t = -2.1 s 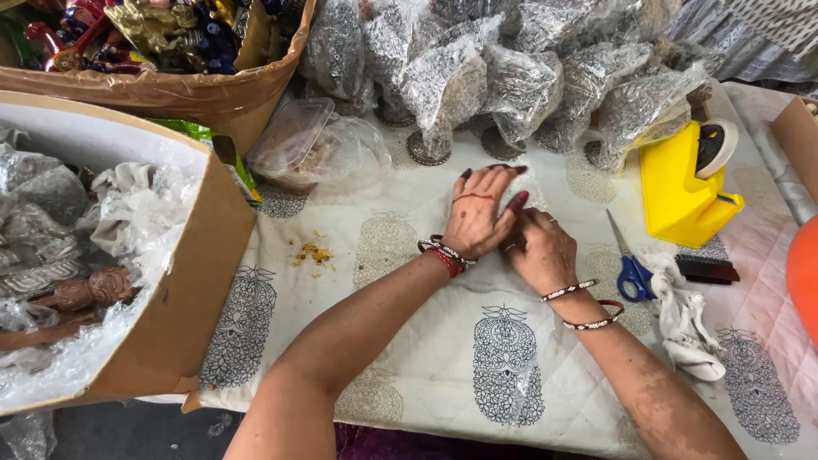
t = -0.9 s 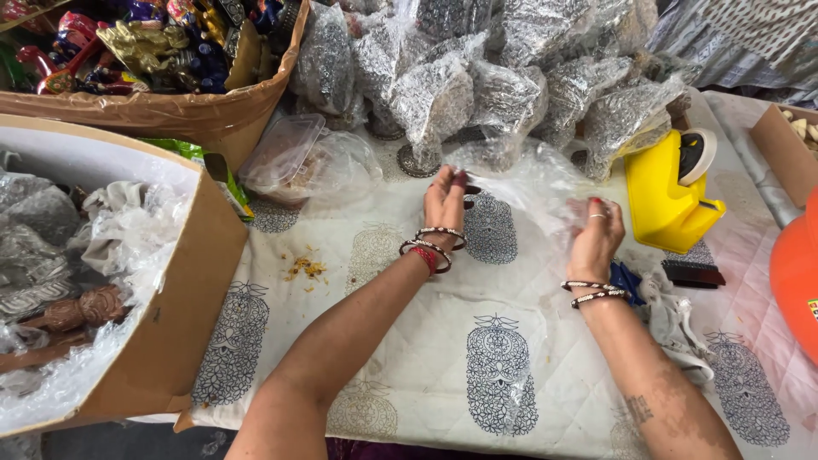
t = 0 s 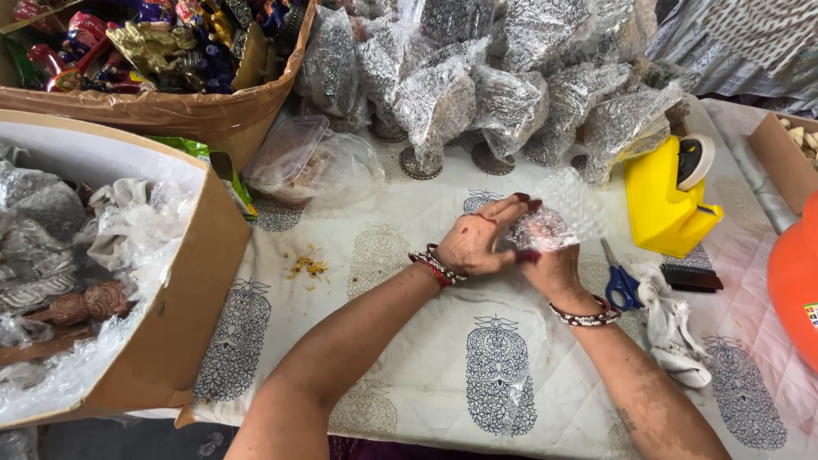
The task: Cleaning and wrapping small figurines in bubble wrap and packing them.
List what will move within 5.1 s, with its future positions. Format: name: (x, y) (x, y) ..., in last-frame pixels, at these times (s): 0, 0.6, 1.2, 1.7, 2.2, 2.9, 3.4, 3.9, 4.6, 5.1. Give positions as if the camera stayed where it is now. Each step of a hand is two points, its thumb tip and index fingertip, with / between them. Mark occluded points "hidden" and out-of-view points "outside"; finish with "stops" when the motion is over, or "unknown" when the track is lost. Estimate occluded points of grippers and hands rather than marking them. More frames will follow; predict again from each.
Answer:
clear bubble wrap sheet: (552, 217) (496, 199) (502, 220) (517, 240) (523, 238) (499, 235) (522, 252) (539, 248) (503, 243) (507, 230)
left hand: (528, 254)/(525, 201) (460, 180)/(464, 168) (462, 178)/(471, 161) (514, 209)/(529, 191) (490, 280)/(506, 195) (461, 203)/(481, 183) (504, 311)/(531, 220) (500, 315)/(527, 221) (469, 209)/(480, 198) (469, 205)/(476, 191)
right hand: (518, 248)/(524, 214) (569, 207)/(608, 181) (532, 213)/(530, 213) (508, 241)/(518, 206) (565, 225)/(582, 207) (516, 233)/(515, 216) (542, 237)/(544, 208) (572, 209)/(584, 192) (505, 246)/(506, 219) (472, 285)/(473, 279)

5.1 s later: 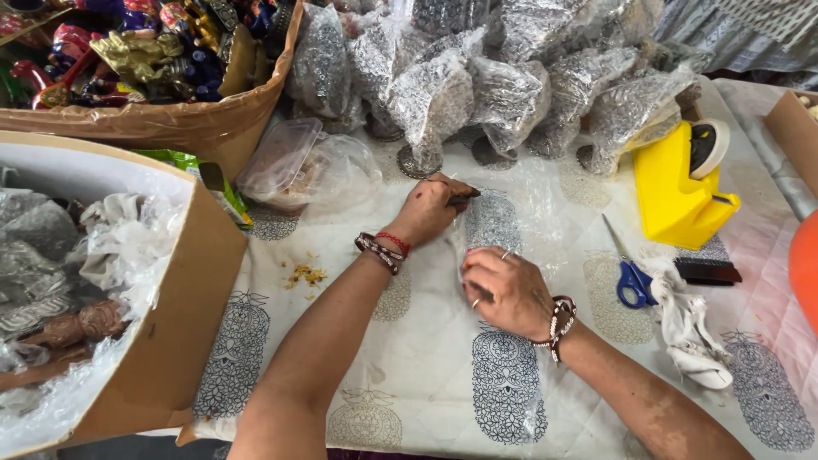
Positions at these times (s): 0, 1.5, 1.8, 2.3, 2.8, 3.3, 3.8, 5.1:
clear bubble wrap sheet: (505, 230) (528, 242) (527, 242) (532, 223) (538, 206) (522, 145) (522, 182) (495, 191)
blue-handled scissors: (629, 271) (629, 271) (629, 271) (629, 271) (629, 271) (619, 266) (537, 249) (532, 213)
left hand: (465, 204)/(472, 190) (514, 215)/(507, 188) (488, 218)/(497, 212) (488, 178)/(481, 176) (497, 197)/(489, 188) (464, 146)/(459, 134) (510, 204)/(515, 198) (475, 171)/(476, 169)
right hand: (471, 288)/(471, 283) (535, 214)/(536, 218) (530, 227)/(533, 220) (537, 222)/(544, 194) (585, 236)/(578, 220) (600, 239)/(609, 234) (526, 220)/(531, 204) (535, 235)/(543, 202)

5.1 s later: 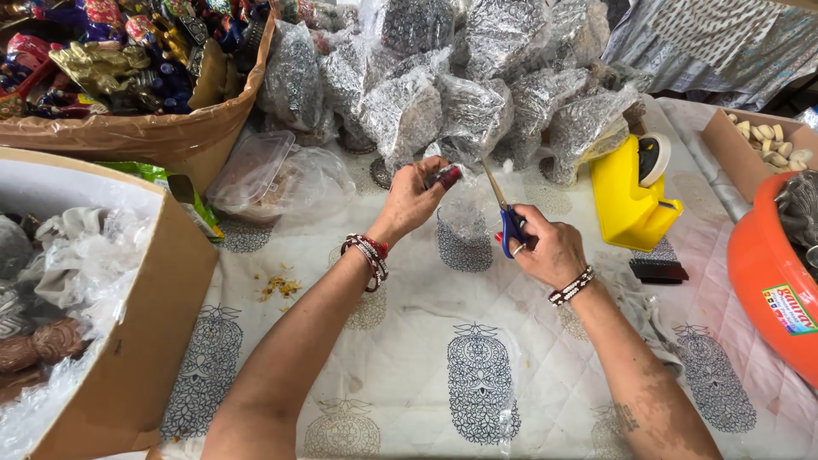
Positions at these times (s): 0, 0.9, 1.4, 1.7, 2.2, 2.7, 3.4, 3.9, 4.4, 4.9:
clear bubble wrap sheet: (470, 198) (477, 185) (474, 186) (469, 187) (470, 194) (485, 164) (504, 233) (501, 183) (484, 228) (477, 228)
blue-handled scissors: (506, 217) (499, 223) (501, 227) (496, 227) (503, 222) (572, 221) (581, 229) (590, 237) stops
left hand: (451, 179)/(452, 178) (453, 202)/(464, 196) (459, 205)/(466, 198) (465, 210)/(469, 197) (470, 208)/(463, 207) (426, 141)/(422, 133) (486, 225)/(495, 225) (458, 191)/(471, 185) (466, 242)/(459, 218) (470, 272)/(464, 208)
right hand: (508, 240)/(515, 208) (501, 250)/(506, 208) (505, 252)/(503, 212) (506, 257)/(502, 214) (509, 244)/(508, 210) (570, 236)/(589, 219) (537, 215)/(545, 173) (555, 210)/(553, 198) (518, 256)/(527, 249) (527, 228)/(527, 224)

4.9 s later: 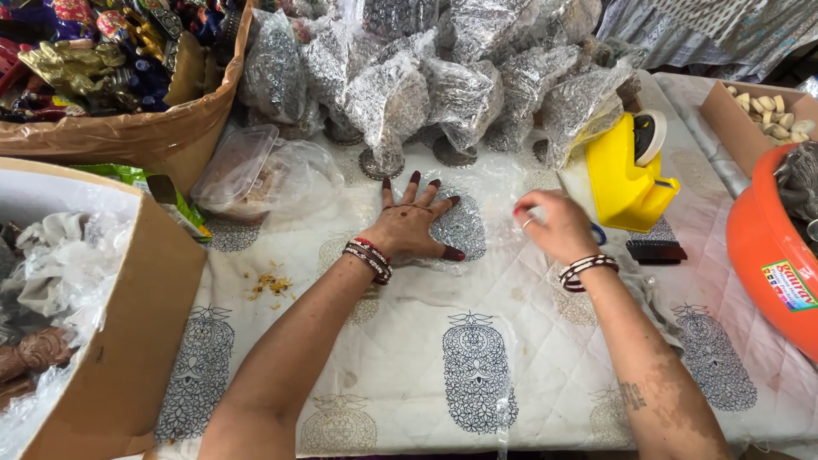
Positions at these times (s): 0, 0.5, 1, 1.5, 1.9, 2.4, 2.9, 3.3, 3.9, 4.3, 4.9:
left hand: (461, 262)/(454, 197) (466, 269)/(460, 204) (474, 277)/(471, 209) (462, 242)/(453, 196) (419, 201)/(425, 185) (466, 270)/(463, 205) stops
right hand: (518, 214)/(519, 210) (562, 190)/(574, 200) (565, 188)/(567, 164) (476, 243)/(488, 197) (476, 249)/(496, 196) (476, 262)/(491, 199) (726, 175)/(738, 167) outside outside unknown

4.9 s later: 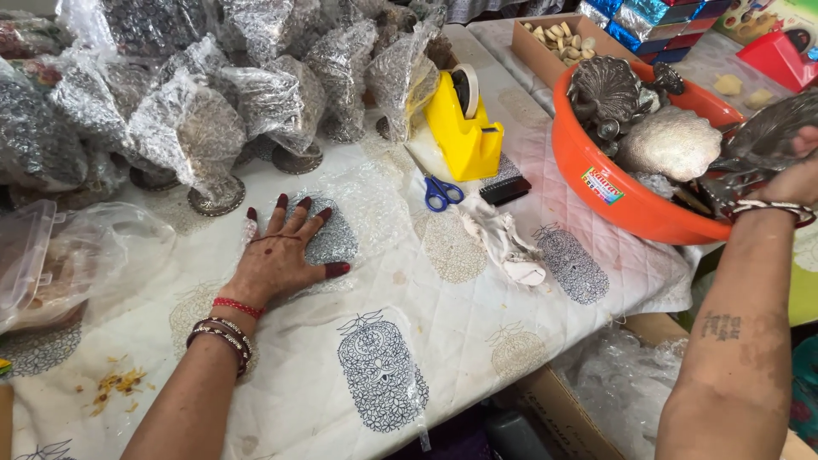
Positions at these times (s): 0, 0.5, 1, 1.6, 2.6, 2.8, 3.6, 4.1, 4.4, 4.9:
small dark metal dish figurine: hidden hidden hidden hidden hidden hidden (626, 81) (318, 228) (322, 220) (323, 219)
dark metal peacock dish figurine: (771, 135) (755, 161) hidden hidden hidden hidden hidden hidden hidden hidden
large flat gray metal dish: (668, 143) (668, 143) (713, 132) (736, 174) (736, 174) (736, 174) (736, 174) hidden hidden hidden
left hand: (347, 271)/(325, 210) (343, 269)/(321, 210) (346, 269)/(325, 210) (347, 268)/(326, 211) (347, 267)/(323, 209) (344, 269)/(323, 209) (345, 268)/(318, 205) (305, 230)/(294, 195) (317, 240)/(299, 197) (337, 244)/(310, 216)
right hand: outside/(812, 134) outside (713, 148)/(751, 129) (639, 173)/(633, 141) (635, 172)/(643, 144) (639, 170)/(643, 149) (641, 105)/(645, 102) (326, 242)/(325, 237) (441, 161)/(446, 159) (503, 182)/(533, 200)

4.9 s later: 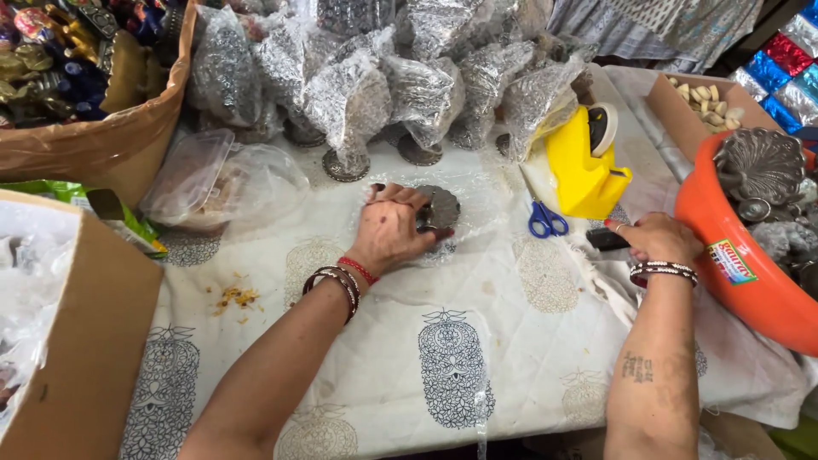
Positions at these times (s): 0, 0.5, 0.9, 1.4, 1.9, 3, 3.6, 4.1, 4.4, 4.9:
small black brush: (610, 238) (576, 178) (490, 192) (460, 217) (483, 198) (600, 166) (623, 210) stops
white cleaning rag: (611, 284) (611, 284) (611, 284) (611, 284) (611, 284) (611, 284) (601, 275) (471, 219) (461, 206) (461, 199)
small dark metal dish figurine: (435, 208) (432, 210) (437, 221) (435, 228) (439, 225) (444, 216) (441, 217) (418, 214) (418, 214) (441, 228)
left hand: (441, 234)/(422, 202) (419, 229)/(416, 203) (425, 230)/(427, 211) (423, 228)/(430, 216) (428, 230)/(433, 221) (426, 222)/(426, 209) (427, 226)/(428, 198) (469, 251)/(472, 212) (468, 217)/(478, 198) (438, 213)/(431, 185)
right hand: (606, 225)/(633, 251) (558, 175)/(589, 149) (494, 203)/(503, 181) (472, 226)/(469, 205) (486, 213)/(485, 193) (601, 178)/(615, 163) (576, 252)/(598, 237) (507, 207)/(513, 194) (480, 218)/(483, 178) (503, 204)/(496, 186)

